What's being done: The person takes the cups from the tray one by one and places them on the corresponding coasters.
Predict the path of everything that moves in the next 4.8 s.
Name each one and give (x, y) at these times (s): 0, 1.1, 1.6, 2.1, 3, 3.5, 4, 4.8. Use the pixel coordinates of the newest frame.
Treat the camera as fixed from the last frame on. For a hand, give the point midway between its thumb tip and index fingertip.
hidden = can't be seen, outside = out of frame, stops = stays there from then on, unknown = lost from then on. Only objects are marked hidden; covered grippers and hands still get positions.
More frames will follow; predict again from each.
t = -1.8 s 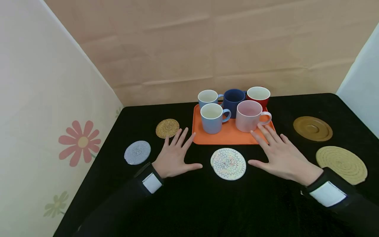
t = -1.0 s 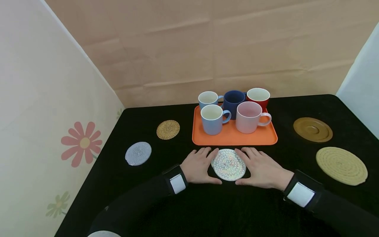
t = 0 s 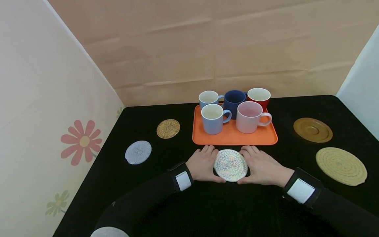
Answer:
yellow-green woven coaster: (341, 167) (341, 167) (341, 167) (341, 167) (341, 167) (341, 165) (340, 166) (325, 163)
left hand: (225, 168) (229, 168) (231, 162) (242, 157) (266, 167) (266, 166) (278, 163) (274, 162)
right hand: (242, 169) (247, 170) (248, 167) (272, 143) (335, 159) (339, 160) (339, 162) (321, 162)

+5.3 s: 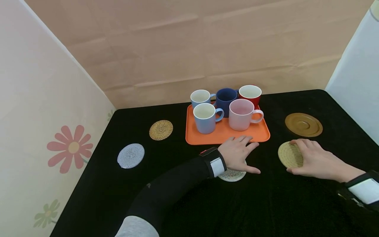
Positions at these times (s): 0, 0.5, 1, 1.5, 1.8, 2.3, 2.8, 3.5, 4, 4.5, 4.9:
yellow-green woven coaster: (298, 158) (283, 159) (278, 160) (274, 161) stops
right hand: (293, 158) (278, 160) (274, 162) (270, 164) (268, 164) (272, 161) (258, 154) (219, 157) (202, 153) (198, 154) (195, 153)

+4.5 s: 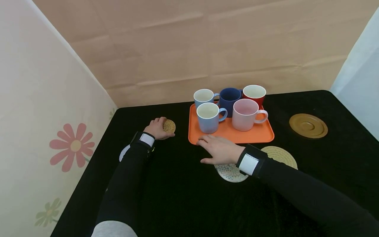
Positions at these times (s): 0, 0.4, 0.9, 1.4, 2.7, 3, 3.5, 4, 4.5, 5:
round rattan coaster: (164, 128) (165, 131) (168, 138) (174, 147) (177, 156) (179, 158) (185, 163) (190, 166) (191, 169) (191, 169)
left hand: (171, 126) (173, 130) (176, 139) (182, 148) (179, 157) (181, 160) (188, 166) (192, 169) (194, 172) (194, 172)
right hand: (201, 154) (198, 153) (197, 152) (197, 153) (185, 156) (187, 159) (194, 165) (199, 168) (200, 170) (201, 170)

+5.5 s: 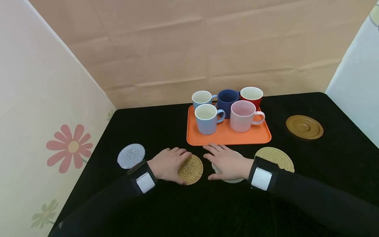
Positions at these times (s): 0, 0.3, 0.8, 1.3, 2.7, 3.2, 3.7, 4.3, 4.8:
brown wooden coaster: (304, 127) (304, 127) (304, 127) (304, 127) (307, 133) (313, 142) (319, 151) (326, 159) (324, 159)
left hand: (192, 170) (207, 165) (232, 159) (249, 151) (273, 160) (278, 169) (281, 176) (283, 179) unknown
right hand: (209, 168) (229, 164) (269, 145) (294, 127) (303, 133) (307, 142) (311, 150) (318, 160) (316, 160)

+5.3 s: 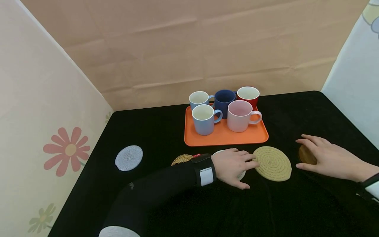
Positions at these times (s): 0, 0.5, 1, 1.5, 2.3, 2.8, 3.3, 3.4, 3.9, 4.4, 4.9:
blue-grey woven coaster: (129, 158) (129, 158) (129, 158) (129, 158) (130, 156) (132, 156) (138, 158) (140, 160) (145, 165) (147, 168) (148, 170)
left hand: (260, 178) (229, 170) (195, 167) (161, 160) (140, 154) (140, 153) (146, 157) (148, 158) (155, 163) (156, 167) (158, 169)
right hand: (301, 155) (259, 161) (233, 172) (216, 176) (188, 165) (174, 165) (171, 165) (169, 165) (162, 167) (163, 170) (164, 173)

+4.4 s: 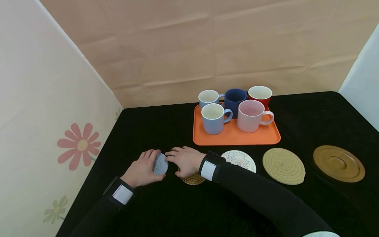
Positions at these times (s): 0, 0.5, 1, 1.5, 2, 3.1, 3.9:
left hand: (165, 165) (166, 167) (167, 170) (163, 159) (177, 155) (207, 144) (240, 114)

